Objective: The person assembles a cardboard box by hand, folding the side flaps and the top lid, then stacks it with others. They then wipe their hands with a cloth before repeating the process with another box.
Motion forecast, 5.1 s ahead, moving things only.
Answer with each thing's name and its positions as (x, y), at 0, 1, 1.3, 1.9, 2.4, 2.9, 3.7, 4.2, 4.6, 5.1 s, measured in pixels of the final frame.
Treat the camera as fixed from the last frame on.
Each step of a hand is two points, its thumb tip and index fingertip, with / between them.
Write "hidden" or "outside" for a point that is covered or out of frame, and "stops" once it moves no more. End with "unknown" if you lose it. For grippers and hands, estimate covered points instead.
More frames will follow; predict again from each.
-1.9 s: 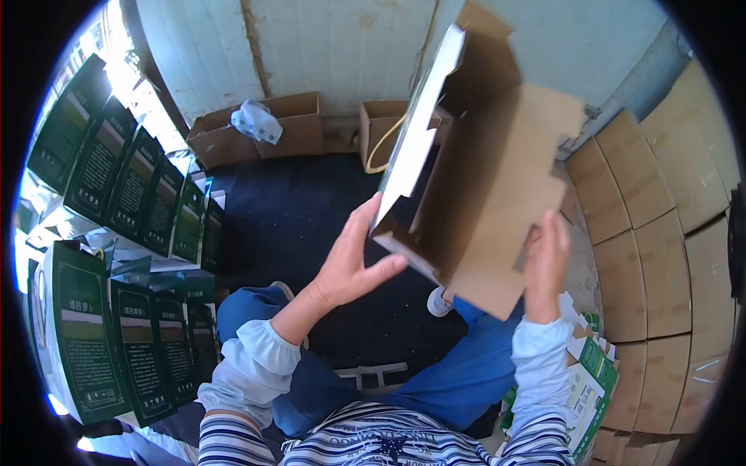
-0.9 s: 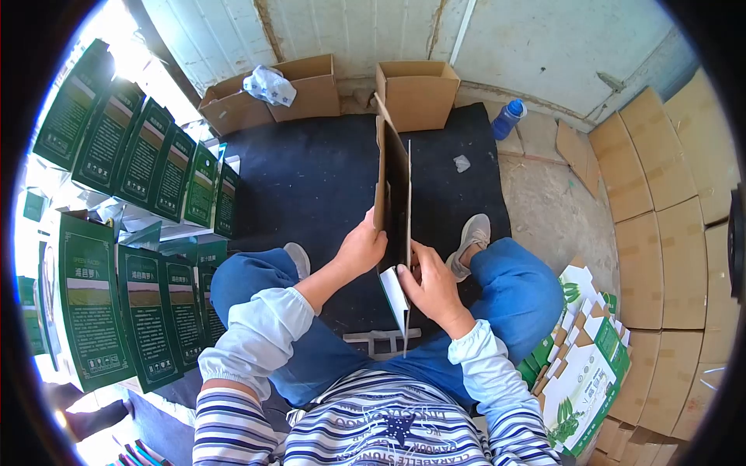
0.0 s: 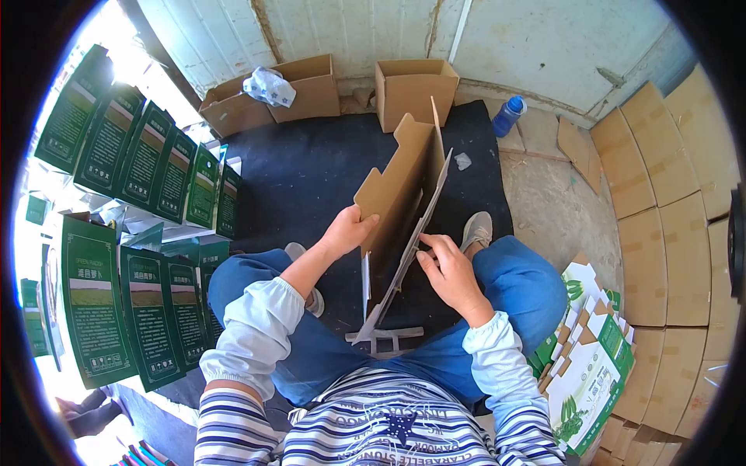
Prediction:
green and white radish gift box: (402, 216) (394, 180) (376, 187) (400, 196) (404, 206) (419, 225) (421, 227) (425, 226) (418, 233) (412, 228)
left hand: (377, 217)/(372, 222) (346, 163)/(305, 145) (361, 192)/(347, 180) (354, 229)/(362, 188) (378, 233)/(374, 193) (409, 238)/(397, 198) (407, 242)/(395, 204) (413, 302)/(419, 275) (401, 286)/(410, 269) (418, 301)/(412, 291)
right hand: (420, 256)/(424, 238) (399, 213)/(411, 219) (354, 224)/(365, 221) (438, 188)/(440, 163) (403, 275)/(413, 265) (397, 333)/(405, 312) (421, 178)/(434, 179) (442, 188)/(451, 157) (449, 200)/(462, 165) (454, 207)/(477, 191)

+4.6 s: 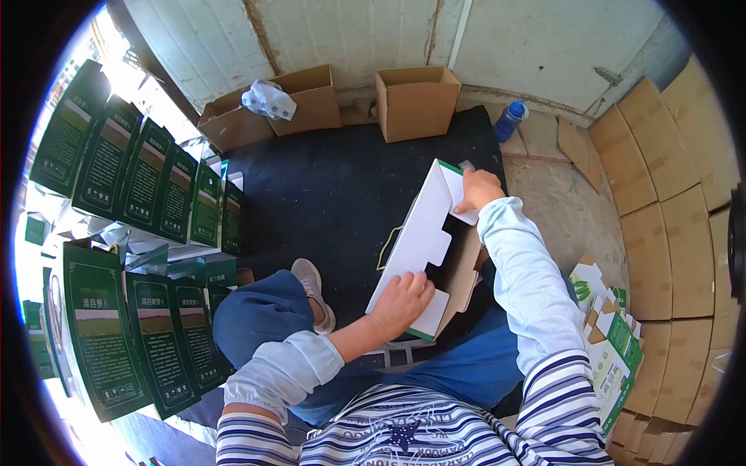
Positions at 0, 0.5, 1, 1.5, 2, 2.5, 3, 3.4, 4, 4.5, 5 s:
green and white radish gift box: (431, 247) (425, 242) (406, 204) (409, 201) (407, 200) (408, 203) (411, 245) (419, 181) (408, 246) (401, 246) (400, 244)
left hand: (417, 301)/(426, 284) (435, 316)/(429, 306) (356, 207)/(343, 206) (373, 223)/(353, 190) (383, 238)/(373, 209) (328, 187)/(316, 192) (348, 227)/(349, 233) (304, 200)/(327, 201) (339, 246)/(330, 257) (332, 242)/(321, 253) (337, 237)/(322, 244)
right hand: (459, 212)/(471, 176) (465, 219)/(486, 201) (467, 185)/(470, 180) (451, 228)/(451, 186) (444, 235)/(444, 206) (480, 174)/(485, 178) (471, 218)/(474, 222) (533, 178)/(509, 183) (475, 222)/(473, 236) (464, 237)/(469, 241) (461, 230)/(467, 209)

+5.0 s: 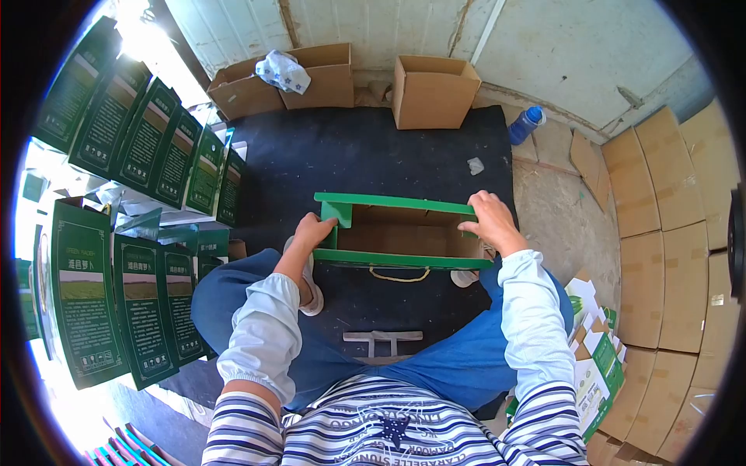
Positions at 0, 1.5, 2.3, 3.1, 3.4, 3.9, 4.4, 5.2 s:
left hand: (336, 218)/(319, 224) (339, 241)/(321, 223) (340, 232)/(337, 196) (338, 232)/(338, 195) (337, 231)/(337, 194) (335, 230)/(334, 194) (317, 212)/(316, 192) (370, 263)/(371, 224)
right hand: (464, 227)/(473, 207) (446, 238)/(451, 210) (476, 214)/(485, 214) (460, 242)/(472, 236) (478, 237)/(481, 239) (460, 252)/(466, 237) (455, 247)/(458, 234) (450, 241)/(459, 234)

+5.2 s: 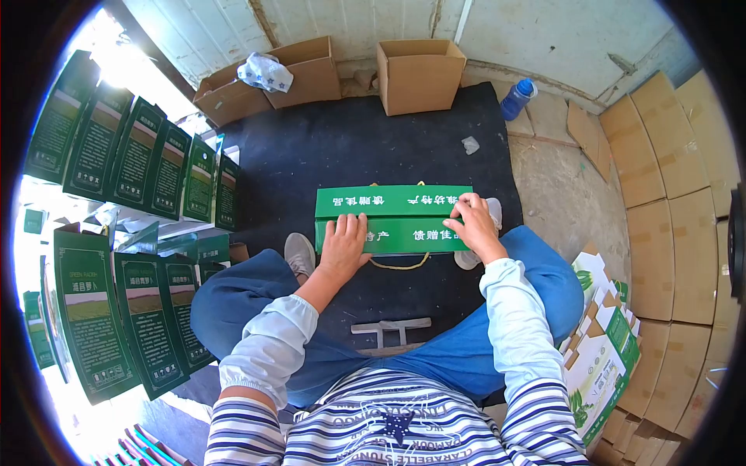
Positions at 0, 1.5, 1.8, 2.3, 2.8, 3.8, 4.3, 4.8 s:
green and white radish gift box: (394, 219) (391, 246) (390, 262) (377, 159) (33, 250) hidden hidden (41, 310)
stack of assembled green gift boxes: (143, 322) (143, 322) (143, 322) (143, 322) (143, 322) (143, 322) (143, 322) (166, 331)
left hand: (367, 253)/(364, 214) (315, 207)/(322, 230) (337, 248)/(334, 261) (317, 167)/(284, 140) unknown
right hand: (447, 224)/(456, 216) (453, 228)/(463, 236) (443, 252)/(443, 260) (460, 197)/(449, 197) (104, 155)/(118, 141) (71, 316)/(67, 270) (224, 277)/(210, 256) (242, 286)/(227, 272)

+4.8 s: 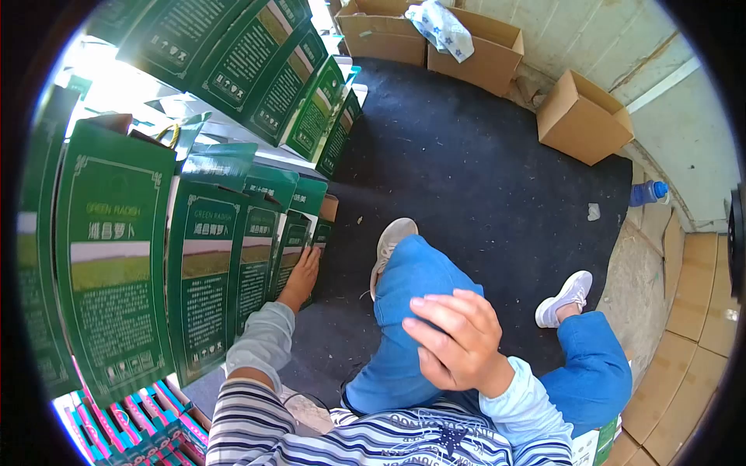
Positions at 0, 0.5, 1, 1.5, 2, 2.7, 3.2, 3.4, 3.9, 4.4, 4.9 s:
green and white radish gift box: (37, 245) (40, 320) hidden hidden hidden hidden hidden hidden hidden hidden hidden
green and white radish gift box: (596, 457) (596, 457) (596, 457) (596, 457) (596, 457) (571, 462) (573, 460) (584, 463) hidden (684, 299) (596, 315)
stack of assembled green gift boxes: (210, 274) (169, 270) (183, 260) (182, 253) (132, 243) stops
left hand: (312, 275)/(317, 258) (284, 262)/(288, 245) (252, 250)/(256, 233) (269, 250)/(265, 236) (371, 280)/(371, 261) (543, 324)/(547, 300) (553, 314)/(543, 301) (554, 318)/(552, 298) (607, 326)/(611, 304) (643, 271)/(607, 221) (574, 254)/(568, 234)
right hand: (425, 345)/(413, 323) (402, 364)/(393, 357) (418, 390)/(409, 379) (423, 389)/(415, 376) (439, 359)/(444, 334) (559, 445)/(567, 450) (552, 452)/(553, 455) outside unknown

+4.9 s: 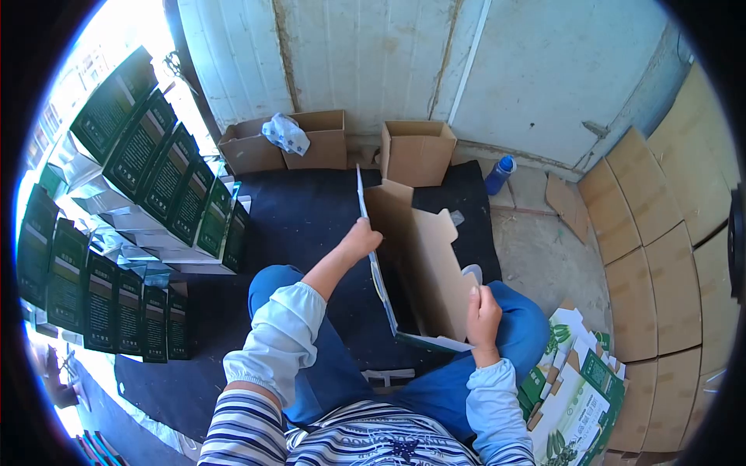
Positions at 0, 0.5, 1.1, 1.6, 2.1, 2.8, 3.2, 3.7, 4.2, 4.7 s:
green and white radish gift box: (420, 262) (420, 266) (413, 266) (414, 266) (413, 276) (409, 268) (398, 266) (409, 269) (403, 268) (391, 253)
left hand: (379, 233)/(376, 226) (390, 259)/(381, 239) (410, 263)/(398, 234) (427, 272)/(407, 244) (430, 275)/(403, 248) (418, 333)/(408, 289) (418, 331)/(418, 295) (427, 339)/(438, 307) (374, 334)/(401, 308) (376, 290)/(376, 281)
right hand: (473, 289)/(473, 294) (455, 263)/(458, 249) (417, 226)/(427, 200) (415, 242)/(423, 243) (439, 356)/(442, 353) (419, 259)/(425, 232) (430, 192)/(435, 183) (432, 226)/(430, 220) (451, 227)/(460, 227) (455, 211)/(465, 242)

